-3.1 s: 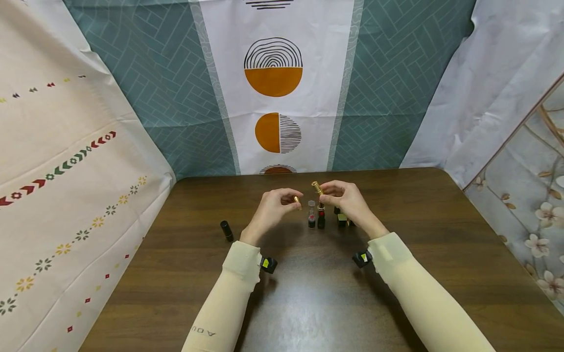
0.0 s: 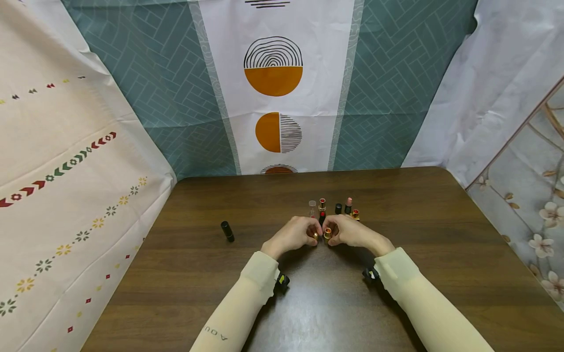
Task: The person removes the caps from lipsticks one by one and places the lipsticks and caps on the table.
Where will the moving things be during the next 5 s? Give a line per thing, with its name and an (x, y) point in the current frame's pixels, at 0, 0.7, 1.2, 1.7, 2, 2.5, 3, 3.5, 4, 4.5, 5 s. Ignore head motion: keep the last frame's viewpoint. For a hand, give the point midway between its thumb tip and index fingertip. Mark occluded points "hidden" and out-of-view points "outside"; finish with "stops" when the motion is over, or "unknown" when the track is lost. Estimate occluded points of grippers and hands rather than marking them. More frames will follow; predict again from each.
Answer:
black lipstick cap: (227, 228) (227, 228) (227, 228) (227, 228) (227, 228) (227, 228) (227, 228) (227, 228) (226, 227) (227, 227) (237, 224)
black lipstick with gold inner tube: (231, 239) (231, 239) (231, 239) (231, 239) (231, 239) (231, 239) (231, 239) (231, 239) (231, 239) (234, 236) (246, 229)
left hand: (317, 240) (315, 230) (307, 219) (284, 205) (269, 202) (248, 203) (234, 214) (232, 223) (230, 229) (229, 227) (236, 220)
right hand: (324, 239) (325, 228) (320, 215) (306, 208) (298, 207) (285, 208) (273, 213) (267, 216) (264, 219) (259, 222) (256, 224)

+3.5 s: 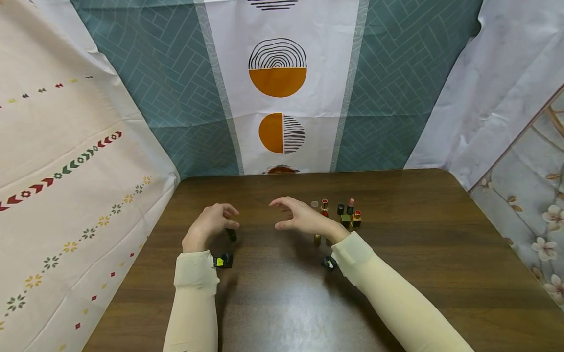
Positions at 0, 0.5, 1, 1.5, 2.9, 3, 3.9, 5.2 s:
black lipstick cap: (230, 231) (229, 226) (230, 226) (241, 223) (257, 214) (258, 212) (271, 202) (280, 201)
black lipstick with gold inner tube: (234, 239) (234, 238) (237, 236) (249, 229) (267, 214) (268, 212) (280, 202) (289, 200)
left hand: (235, 222) (233, 228) (232, 226) (239, 220) (254, 213) (255, 211) (266, 202) (275, 199)
right hand: (270, 216) (267, 219) (262, 222) (259, 223) (262, 214) (263, 212) (275, 203) (284, 199)

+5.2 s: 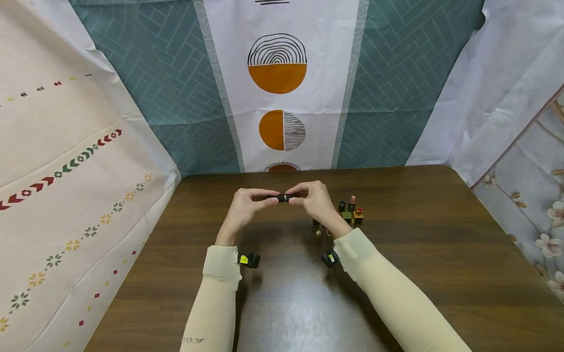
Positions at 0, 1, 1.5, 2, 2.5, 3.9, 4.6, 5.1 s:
black lipstick cap: (280, 198) (283, 198) (283, 198) (280, 195) (271, 191) (274, 191) (275, 193) (276, 199)
black lipstick with gold inner tube: (290, 198) (293, 198) (294, 197) (299, 194) (307, 187) (305, 186) (301, 191) (297, 196)
right hand: (284, 197) (288, 196) (290, 196) (300, 192) (308, 186) (305, 188) (299, 193) (294, 201)

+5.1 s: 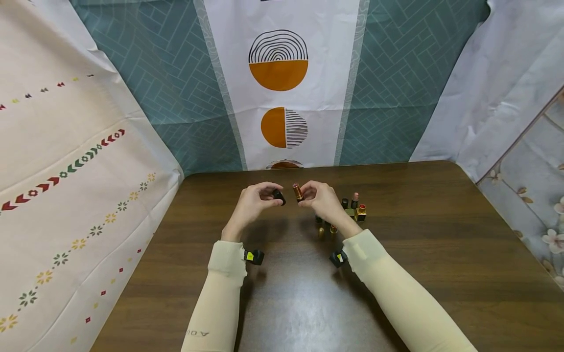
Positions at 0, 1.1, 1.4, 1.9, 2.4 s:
black lipstick cap: (279, 197) (278, 212) (278, 215) stops
black lipstick with gold inner tube: (299, 194) (293, 211) (292, 213) stops
left hand: (280, 196) (279, 215) (280, 217) stops
right hand: (296, 199) (290, 215) stops

